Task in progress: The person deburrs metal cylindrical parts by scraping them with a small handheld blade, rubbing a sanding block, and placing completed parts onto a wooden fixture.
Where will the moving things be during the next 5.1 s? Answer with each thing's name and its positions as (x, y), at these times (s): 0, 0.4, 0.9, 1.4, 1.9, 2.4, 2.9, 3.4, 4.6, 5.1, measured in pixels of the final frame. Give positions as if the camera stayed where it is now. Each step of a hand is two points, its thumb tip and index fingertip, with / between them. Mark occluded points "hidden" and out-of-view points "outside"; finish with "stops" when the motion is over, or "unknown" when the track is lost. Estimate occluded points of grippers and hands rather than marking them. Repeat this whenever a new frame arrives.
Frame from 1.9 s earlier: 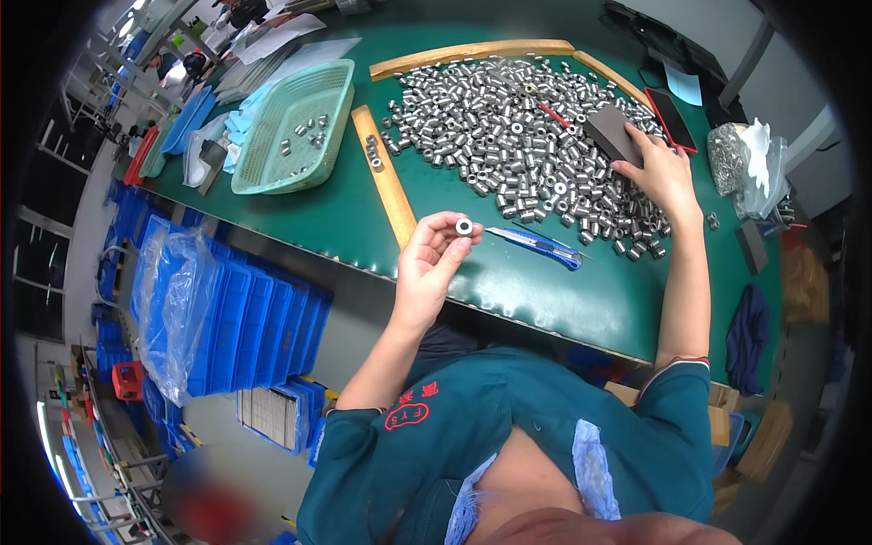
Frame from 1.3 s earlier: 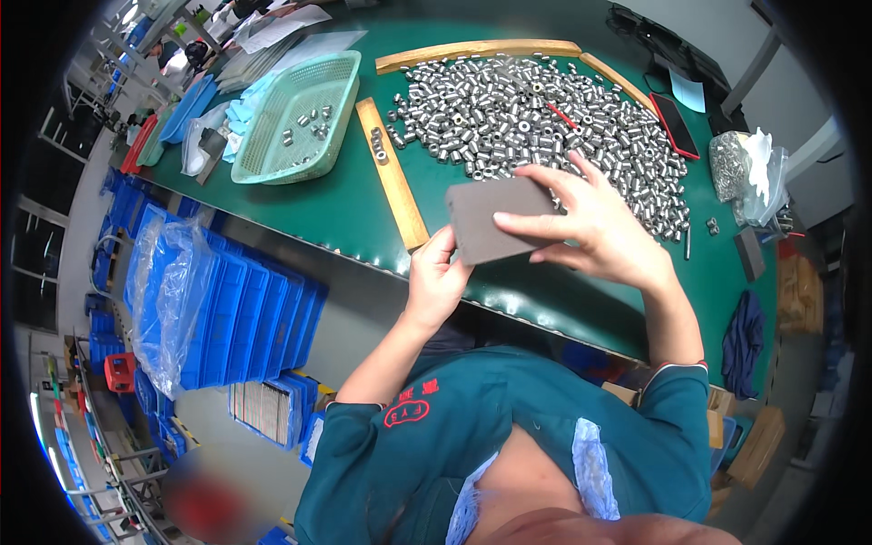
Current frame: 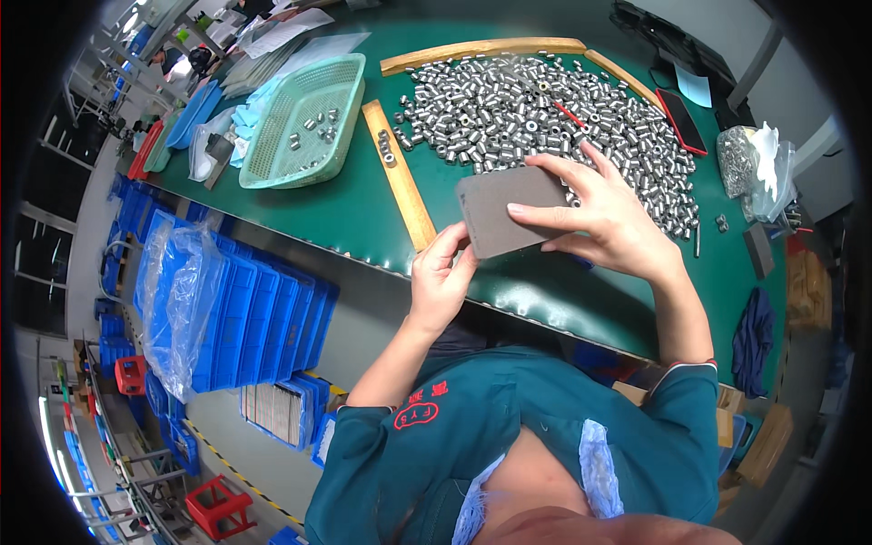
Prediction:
gray sanding block: (512, 210) (602, 113) (634, 135) (641, 138) stops
blue utility knife: (555, 246) (555, 246) (555, 246) (555, 246) (531, 236) (528, 247) (531, 214) (521, 234) (517, 226) (515, 248)
metal cylindrical part: hidden (470, 230) (466, 228) (466, 224) (467, 229) (464, 229) (471, 234) (477, 240) (475, 245) (490, 253)
left hand: (479, 253)/(478, 222) (471, 239)/(469, 214) (469, 237)/(464, 213) (468, 237)/(459, 213) (470, 238)/(459, 218) (464, 238)/(456, 221) (470, 244)/(463, 223) (482, 248)/(470, 230) (477, 253)/(466, 233) (489, 262)/(483, 244)
right hand: (555, 238)/(514, 213) (618, 151)/(608, 97) (637, 162)/(646, 122) (613, 147)/(613, 146) (540, 243)/(544, 224) (538, 251)/(537, 231) (524, 229)/(520, 213) (511, 247)/(519, 233) (524, 234)/(525, 236) (498, 276)/(533, 246)

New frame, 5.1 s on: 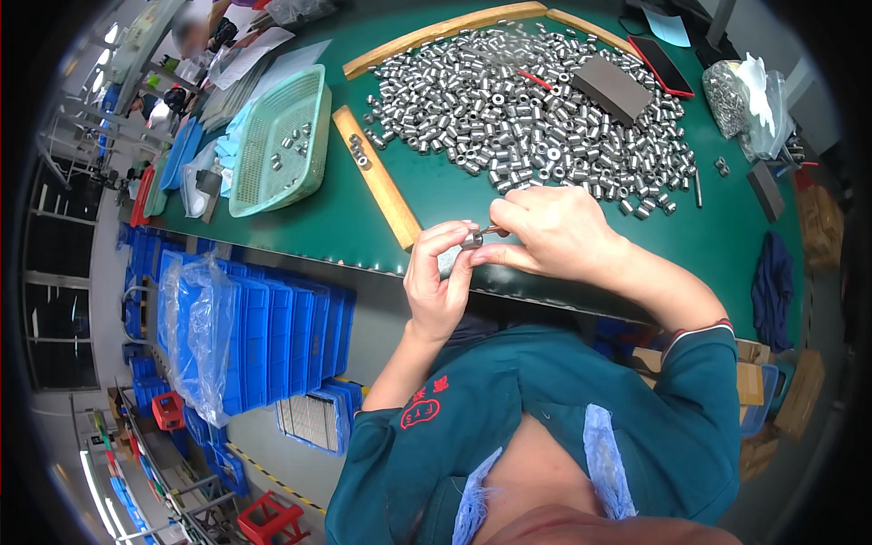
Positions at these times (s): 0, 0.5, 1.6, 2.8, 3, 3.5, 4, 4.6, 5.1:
blue utility knife: (493, 230) (499, 243) (499, 236) (497, 225) (496, 228) (520, 187) (515, 205) (493, 226) (491, 236)
metal cylindrical part: (471, 238) (472, 238) (470, 233) (470, 233) (469, 232) (461, 220) (460, 221) (472, 237) (471, 238)
left hand: (474, 248)/(461, 232) (478, 243)/(465, 235) (479, 240)/(462, 226) (469, 243)/(470, 215) (467, 243)/(462, 215) (460, 232)/(457, 201) (447, 227)/(464, 211) (449, 224)/(477, 235) (451, 232)/(470, 236)
right hand: (481, 261)/(514, 224) (472, 259)/(520, 261) (477, 261)/(517, 253) (482, 243)/(514, 218) (482, 247)/(518, 226) (490, 194)/(491, 206) (487, 219)/(486, 206) (479, 255)/(508, 220) (481, 260)/(511, 238)

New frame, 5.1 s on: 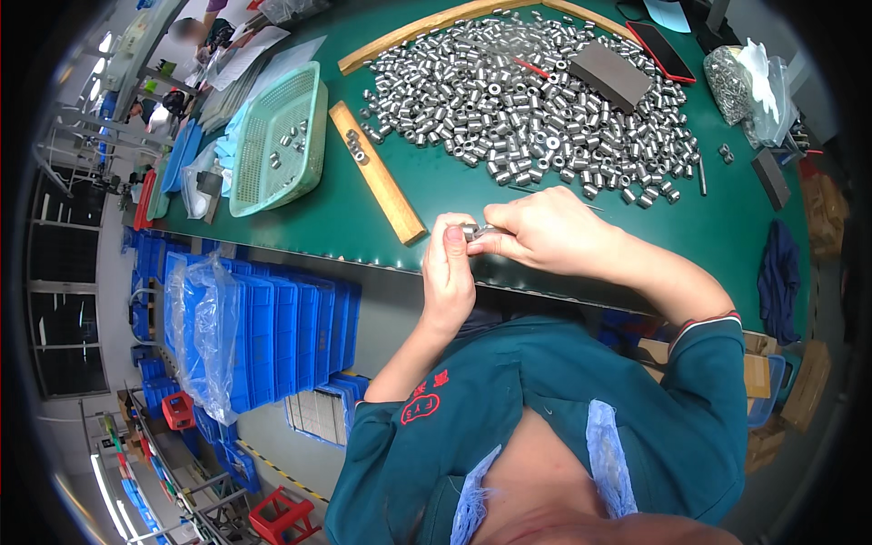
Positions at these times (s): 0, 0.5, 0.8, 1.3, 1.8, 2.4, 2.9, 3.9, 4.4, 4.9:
blue utility knife: (490, 229) (491, 225) (498, 226) (520, 166) (502, 207) (499, 222) (512, 177) (494, 212) (497, 229) (499, 214)
metal cylindrical part: (470, 232) (467, 231) (466, 226) (391, 180) (374, 168) stops
metal cylindrical part: hidden hidden hidden hidden hidden hidden (455, 191) (473, 224) (473, 228) (473, 221)
left hand: (449, 226)/(470, 229) (447, 228)/(471, 230) (448, 224)/(467, 217) (394, 183)/(388, 168) (384, 172)/(366, 167) (409, 144)/(399, 136) (461, 201)/(449, 180) (469, 234)/(471, 208) (470, 234)/(471, 214) (467, 233)/(469, 202)
right hand: (480, 254)/(511, 230) (477, 245)/(506, 223) (473, 246)/(490, 252) (487, 180)/(503, 175) (478, 228)/(496, 210) (485, 245)/(493, 219) (481, 194)/(497, 190) (482, 244)/(506, 207) (479, 251)/(514, 228) (480, 241)/(513, 210)

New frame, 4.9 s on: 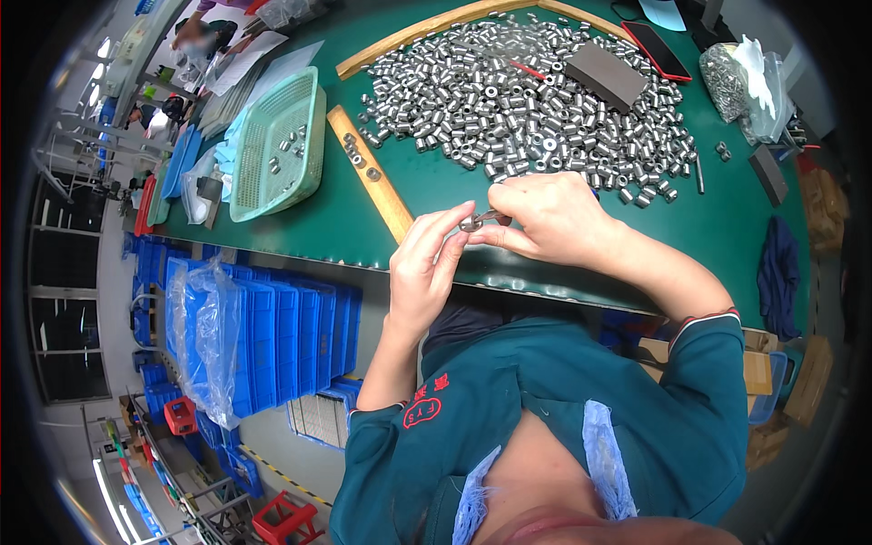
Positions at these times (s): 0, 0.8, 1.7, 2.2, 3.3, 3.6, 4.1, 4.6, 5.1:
right hand: (478, 243)/(510, 212) (475, 244)/(509, 219) (481, 242)/(510, 208) (475, 247)/(508, 227) (480, 240)/(499, 212) (479, 243)/(505, 207) (478, 255)/(511, 234) (475, 243)/(506, 216) (480, 243)/(512, 213)

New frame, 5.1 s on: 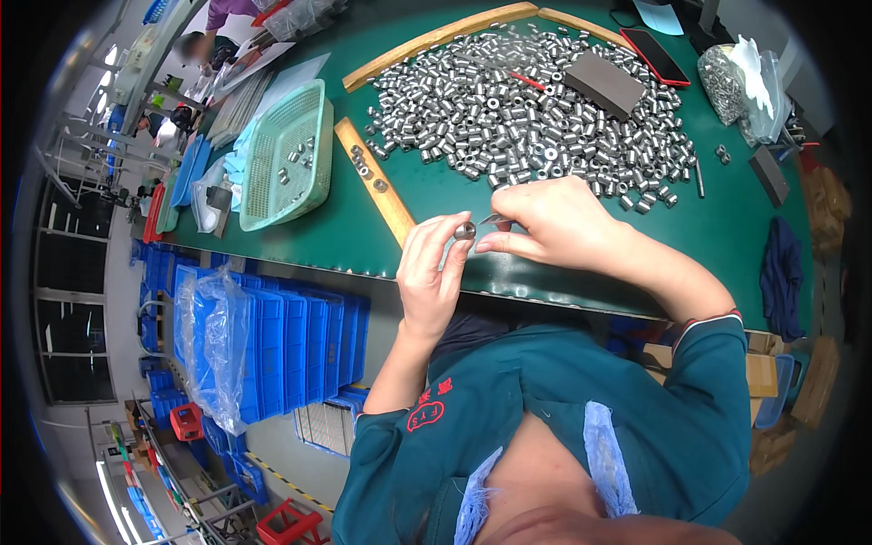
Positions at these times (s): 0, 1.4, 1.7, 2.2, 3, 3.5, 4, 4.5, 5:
blue utility knife: (495, 218) (507, 207) (490, 227) (490, 235) (497, 234) (505, 209) (493, 218) (493, 231) (489, 221)
right hand: (484, 251)/(515, 221) (481, 228)/(489, 230) (482, 255)/(499, 223) (478, 257)/(507, 229) (480, 259)/(510, 246) (481, 228)/(483, 230) (488, 248)/(501, 219) (480, 254)/(508, 226) (477, 248)/(509, 216)

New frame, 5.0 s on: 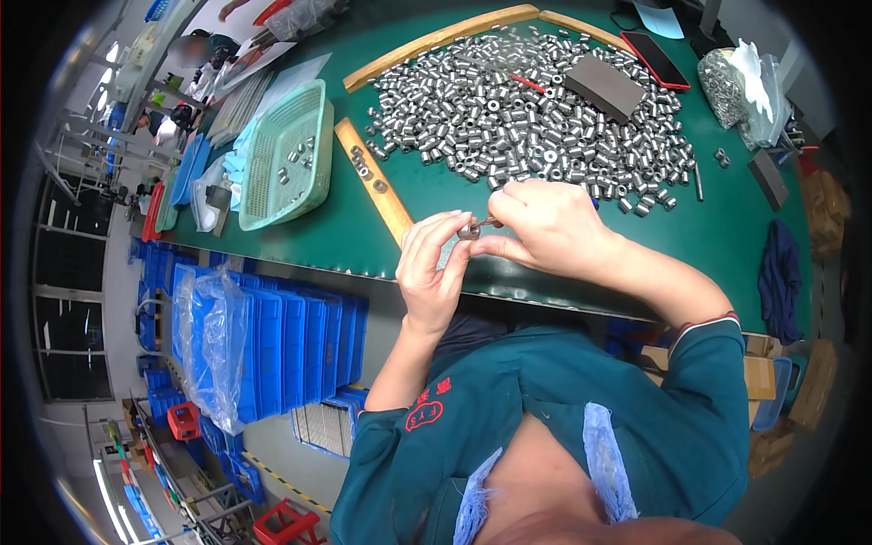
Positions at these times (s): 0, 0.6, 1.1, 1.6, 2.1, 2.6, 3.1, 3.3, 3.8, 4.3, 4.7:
blue utility knife: (489, 222) (510, 208) (509, 208) (512, 193) (511, 198) (510, 209) (506, 224) (500, 230) (503, 211) (493, 228) (491, 228)
metal cylindrical part: (469, 230) (466, 228) (467, 229) (469, 237) (376, 204) (368, 182) stops
metal cylindrical part: hidden hidden hidden hidden hidden hidden hidden hidden (431, 176) (471, 234) (472, 237)
left hand: (470, 238)/(463, 216) (467, 235)/(457, 213) (475, 236)/(465, 216) (473, 241)/(465, 224) (384, 202)/(371, 197) (382, 181)/(365, 187) (412, 163)/(392, 160) (426, 161)/(414, 153) (432, 182)/(420, 172) (470, 246)/(469, 219) (470, 246)/(468, 224)
right hand: (477, 249)/(509, 217) (480, 227)/(484, 233) (482, 222)/(481, 237) (485, 208)/(502, 203) (492, 213)/(499, 205) (490, 224)/(499, 213) (487, 240)/(498, 228) (482, 251)/(493, 234) (485, 232)/(496, 216) (482, 254)/(504, 226) (479, 252)/(507, 222)

